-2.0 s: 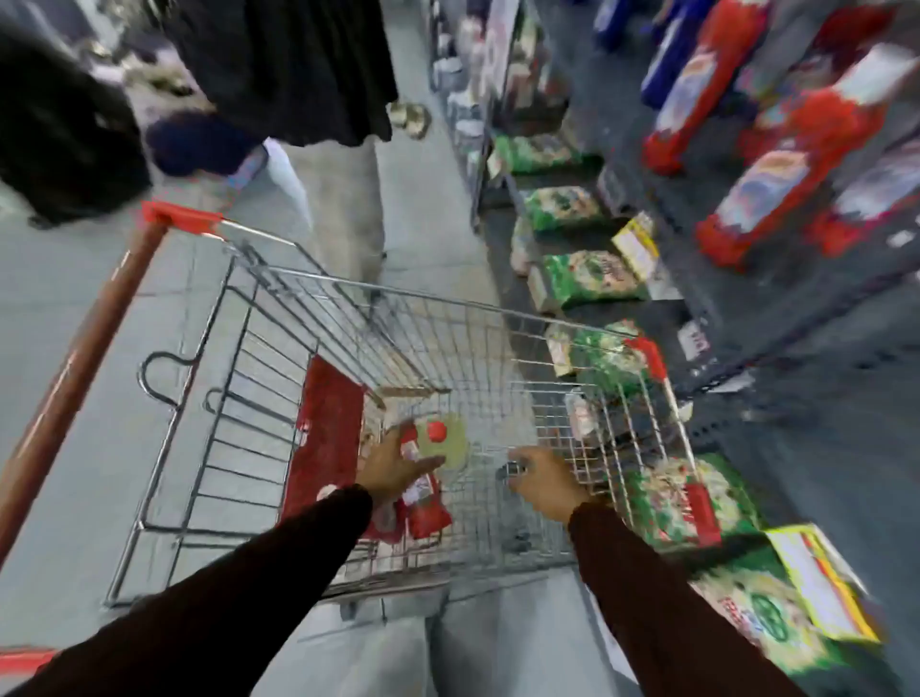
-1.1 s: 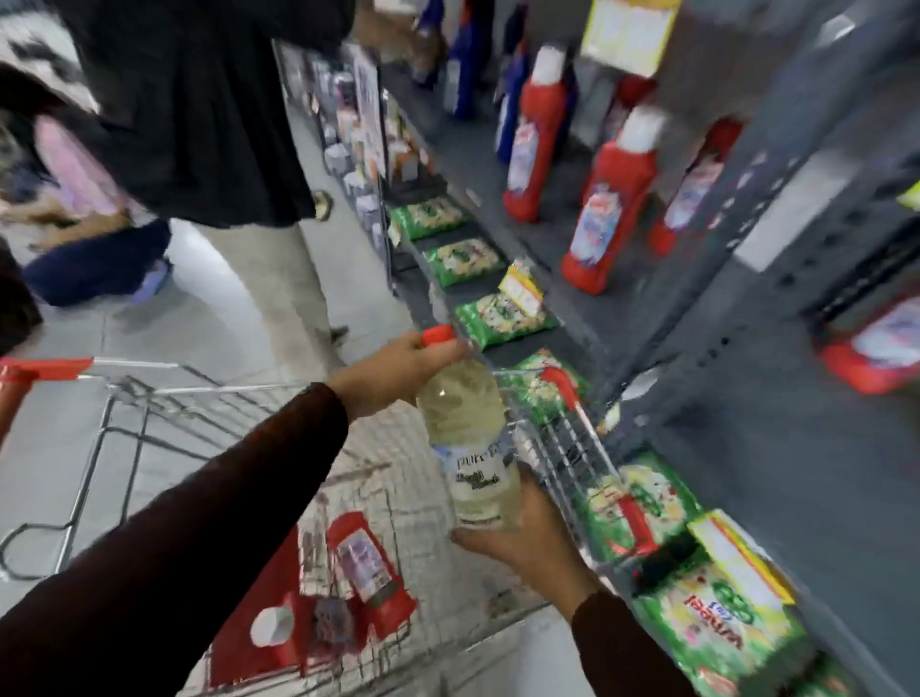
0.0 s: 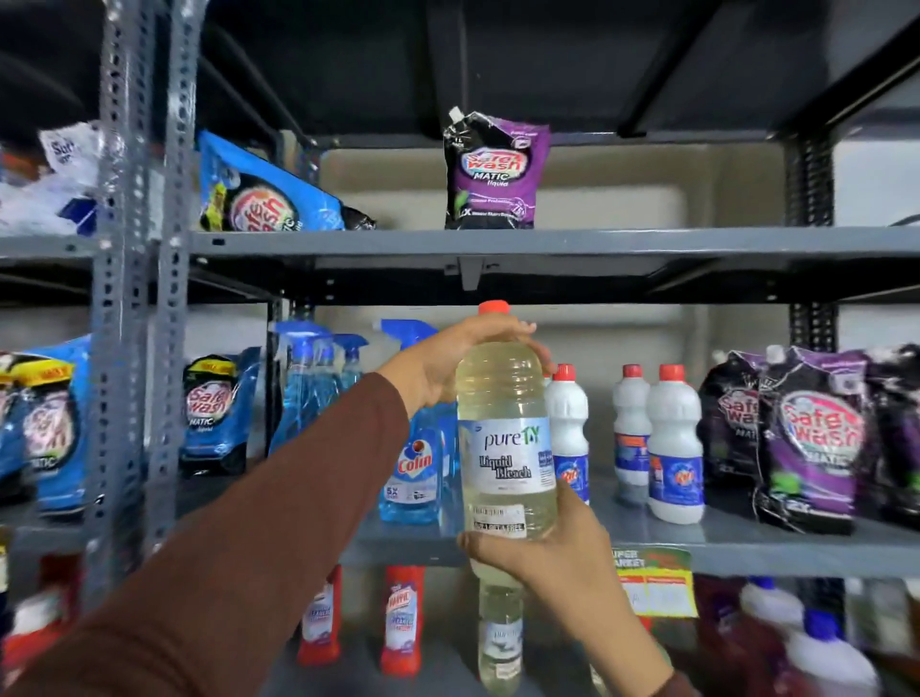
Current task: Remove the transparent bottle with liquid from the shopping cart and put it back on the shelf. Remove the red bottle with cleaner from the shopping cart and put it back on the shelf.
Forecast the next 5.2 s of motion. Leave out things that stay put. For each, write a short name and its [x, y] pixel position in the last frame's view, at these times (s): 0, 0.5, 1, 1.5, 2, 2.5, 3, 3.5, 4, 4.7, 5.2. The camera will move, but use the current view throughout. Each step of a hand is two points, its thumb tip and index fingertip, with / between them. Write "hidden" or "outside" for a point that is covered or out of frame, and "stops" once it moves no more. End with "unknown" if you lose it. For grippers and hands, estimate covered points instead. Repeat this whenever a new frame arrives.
transparent bleach bottle with red cap: [505, 438] [483, 614] outside [487, 680] [491, 694] stops
red Harpic cleaner bottle: outside outside outside outside outside outside hidden hidden outside [355, 540] [492, 428]
left hand: [533, 335]/[551, 369] [503, 529]/[497, 543] [506, 647]/[493, 651] [512, 630]/[504, 627] [436, 683]/[433, 670] outside unknown
right hand: [473, 551]/[503, 503] outside/[491, 657] outside outside outside outside outside unknown

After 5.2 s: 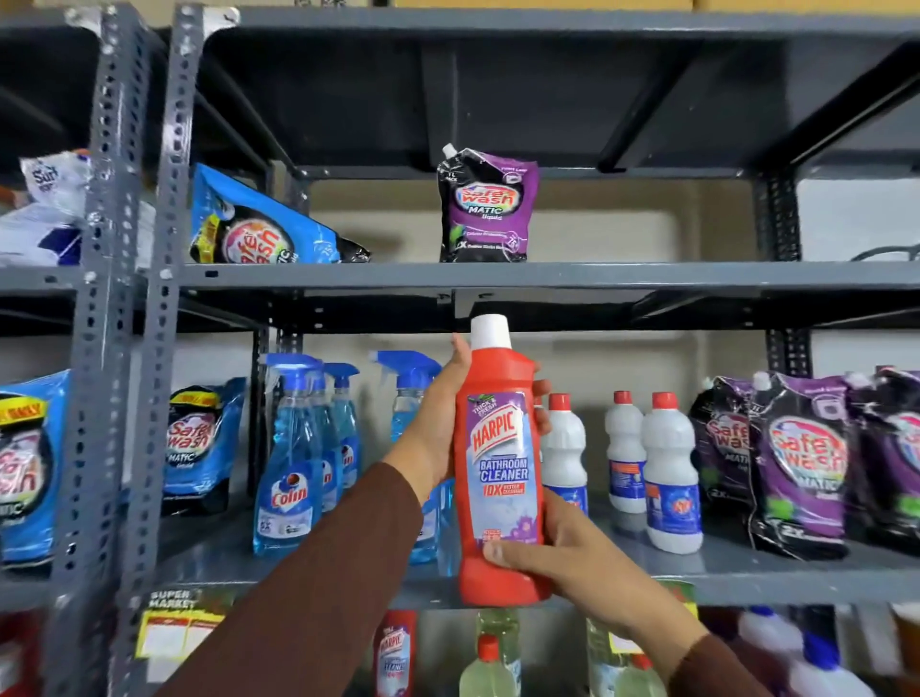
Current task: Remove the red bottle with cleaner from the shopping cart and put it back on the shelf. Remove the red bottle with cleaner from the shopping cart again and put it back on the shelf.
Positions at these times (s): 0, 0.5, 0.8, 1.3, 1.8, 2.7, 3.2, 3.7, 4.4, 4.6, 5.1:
red Harpic cleaner bottle: [500, 464] [425, 607] outside outside outside hidden hidden hidden outside stops
red Harpic cleaner bottle: hidden hidden hidden hidden hidden hidden hidden outside [390, 476] [434, 446] [413, 495]
left hand: [471, 338]/[532, 375] [418, 503]/[432, 529] [373, 690]/[364, 686] [377, 665]/[365, 664] [377, 659]/[363, 651] unknown
right hand: [487, 552]/[486, 501] outside/[414, 643] outside outside outside outside unknown

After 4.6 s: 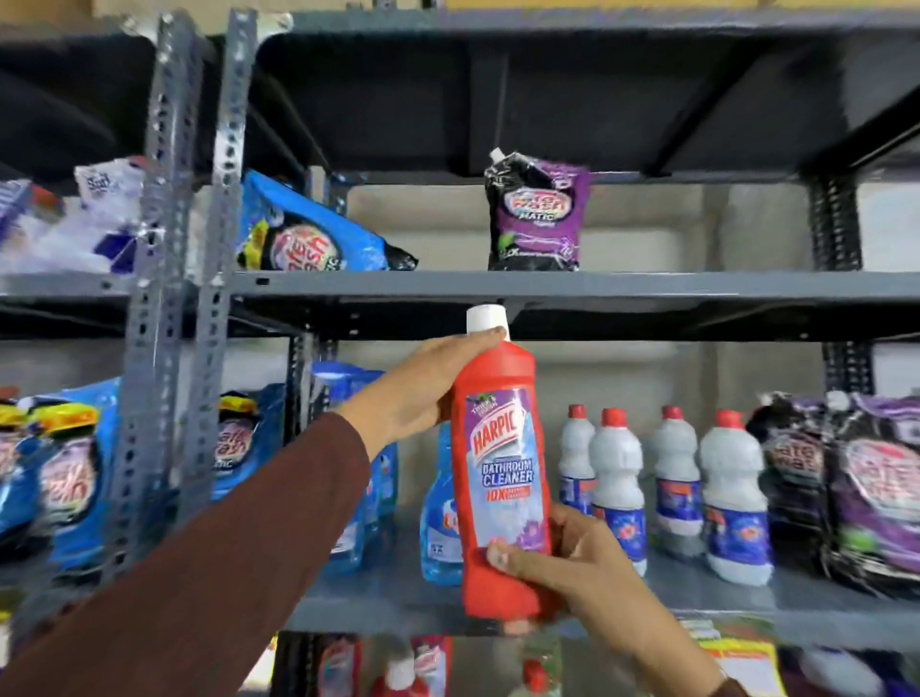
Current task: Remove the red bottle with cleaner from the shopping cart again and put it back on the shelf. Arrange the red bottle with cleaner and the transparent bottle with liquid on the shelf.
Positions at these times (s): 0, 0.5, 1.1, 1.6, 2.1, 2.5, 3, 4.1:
red Harpic cleaner bottle: [400, 680] [400, 680] [400, 680] [400, 680] [400, 680] [400, 680] [400, 680] outside
red Harpic cleaner bottle: [502, 467] [477, 518] outside outside outside outside outside outside
left hand: [507, 337]/[511, 361] [480, 384]/[488, 408] [334, 685]/outside outside outside outside outside outside
right hand: [488, 564]/[488, 527] [471, 623]/[466, 582] outside outside outside outside outside outside

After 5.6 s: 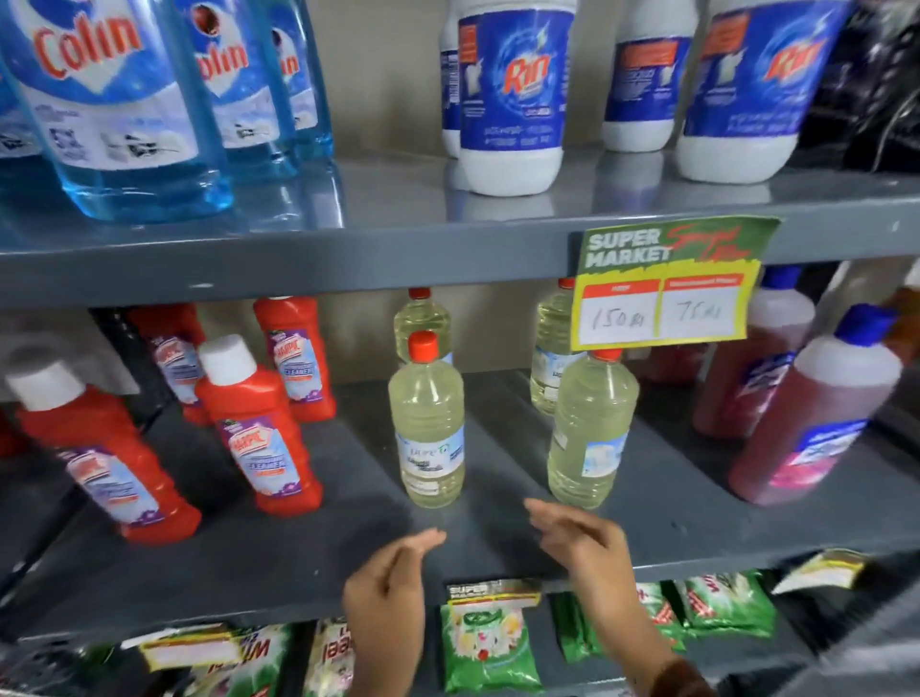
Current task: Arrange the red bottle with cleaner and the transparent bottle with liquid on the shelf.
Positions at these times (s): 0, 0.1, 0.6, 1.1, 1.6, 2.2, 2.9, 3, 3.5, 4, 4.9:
transparent bleach bottle with red cap: [427, 424] [427, 424] [427, 424] [427, 424] [427, 424] [427, 424] [437, 419] [440, 422] stops
red Harpic cleaner bottle: [260, 428] [260, 428] [260, 428] [260, 428] [260, 428] [260, 428] [260, 428] [260, 428] [260, 428] [274, 427] [292, 425]
left hand: [418, 546]/[437, 534] [479, 552]/[502, 527] unknown
right hand: [546, 526]/[528, 503] [631, 523]/[614, 510] [677, 443]/[610, 443] [659, 438]/[602, 443] [663, 448]/[616, 455] [683, 455]/[638, 451] [461, 503]/[459, 459] [463, 502]/[461, 462] [495, 498]/[480, 478] [289, 530]/[301, 474] [324, 524]/[339, 491]

